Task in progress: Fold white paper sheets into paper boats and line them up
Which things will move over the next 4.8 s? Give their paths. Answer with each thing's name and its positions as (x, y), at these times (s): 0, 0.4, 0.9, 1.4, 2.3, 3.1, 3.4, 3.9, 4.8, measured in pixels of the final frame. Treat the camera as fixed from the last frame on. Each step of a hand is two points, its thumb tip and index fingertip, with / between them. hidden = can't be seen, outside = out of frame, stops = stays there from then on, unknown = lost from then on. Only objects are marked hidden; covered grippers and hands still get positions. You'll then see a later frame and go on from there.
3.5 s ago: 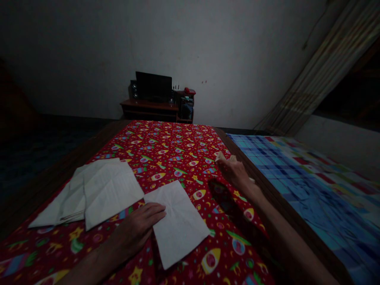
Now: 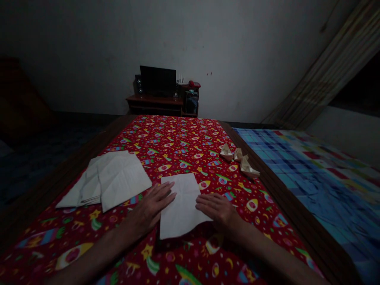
white paper sheet: (180, 205) (182, 201) (181, 191) (180, 189) (178, 191) stops
left hand: (161, 206)/(177, 198) (160, 214)/(175, 213) (167, 196)/(162, 207) (167, 191)/(163, 199) (164, 190)/(161, 181) (180, 209)/(188, 196) (181, 210)/(189, 197) (182, 211)/(189, 201) (172, 213)/(179, 197)
right hand: (206, 212)/(195, 209) (202, 218)/(195, 217) (199, 191)/(200, 198) (196, 186)/(198, 192) (194, 189)/(195, 195) (195, 190)/(199, 199) (195, 190)/(198, 198) (196, 194)/(193, 180) (192, 222)/(188, 200)

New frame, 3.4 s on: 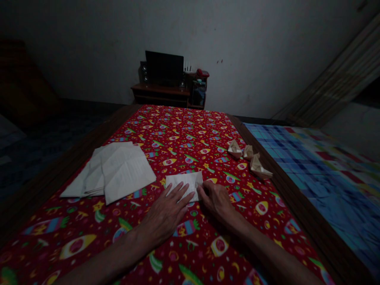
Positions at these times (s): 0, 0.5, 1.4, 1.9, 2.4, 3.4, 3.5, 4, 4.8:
white paper sheet: (184, 188) (184, 188) (184, 189) (186, 188) (187, 185) (190, 196) stops
left hand: (185, 207)/(194, 195) (186, 209)/(194, 199) (176, 210)/(184, 194) (175, 206)/(180, 187) (169, 201)/(182, 187) (178, 210)/(182, 210) (179, 205)/(178, 208) (178, 195)/(178, 181) (190, 217)/(199, 201)
right hand: (200, 188)/(204, 196) (202, 192)/(199, 177) (197, 221)/(193, 197) (188, 207)/(181, 201) (190, 201)/(182, 196) (207, 209)/(201, 210) (205, 202)/(201, 206) (202, 193)/(203, 199) (202, 191)/(204, 198)

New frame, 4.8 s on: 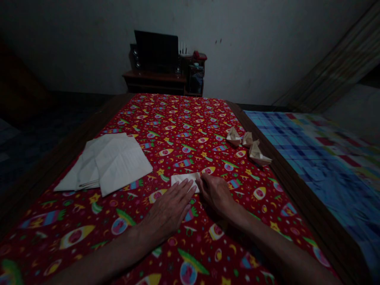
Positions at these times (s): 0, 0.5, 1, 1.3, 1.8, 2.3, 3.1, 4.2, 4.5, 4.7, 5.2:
white paper sheet: (185, 184) (186, 184) (186, 183) (186, 185) (187, 183) (187, 185) (193, 178) (188, 179) stops
left hand: (188, 205)/(197, 189) (189, 205)/(196, 190) (185, 208)/(194, 193) (178, 209)/(186, 193) (184, 211)/(187, 192) (173, 206)/(180, 196) (185, 188)/(195, 172) (180, 192)/(173, 198) (181, 191)/(175, 196) stops
right hand: (200, 180)/(202, 186) (199, 179)/(202, 185) (196, 217)/(190, 193) (198, 216)/(193, 192) (195, 215)/(191, 191) (206, 188)/(204, 184) (198, 196)/(196, 199) (196, 191)/(199, 195) (194, 190)/(196, 193) (193, 192)/(195, 196) (193, 193)/(198, 195)

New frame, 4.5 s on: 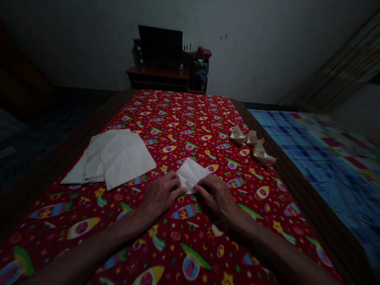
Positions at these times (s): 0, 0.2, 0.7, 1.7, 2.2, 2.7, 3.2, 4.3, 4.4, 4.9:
white paper sheet: (192, 176) (192, 176) (192, 176) (191, 174) (189, 177) (188, 177) (197, 188) (193, 186) (191, 185) (190, 184)
left hand: (185, 188)/(178, 193) (184, 188)/(178, 193) (183, 186)/(178, 192) (185, 195)/(193, 189) (167, 207)/(187, 191) (168, 204)/(185, 193) (178, 190)/(187, 186) (168, 212)/(191, 194) stops
right hand: (198, 187)/(199, 190) (196, 189)/(198, 193) (196, 190)/(201, 192) (196, 187)/(199, 189) (209, 203)/(196, 193) (207, 176)/(204, 169) (210, 200)/(208, 196) (202, 205)/(197, 206) (200, 199)/(197, 201) (197, 190)/(199, 191)

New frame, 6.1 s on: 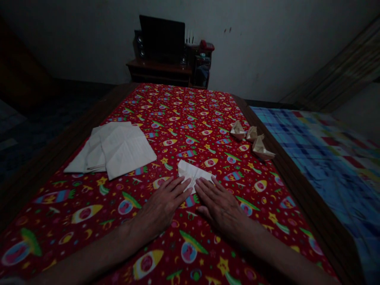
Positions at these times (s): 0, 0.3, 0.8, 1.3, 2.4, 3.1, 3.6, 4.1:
left hand: (173, 203)/(194, 192) (184, 179)/(191, 176) (190, 176)/(188, 175) (191, 175)/(188, 175) (184, 201)/(192, 187) (177, 194)/(188, 181) (182, 192)/(191, 178) (188, 197)/(197, 182)

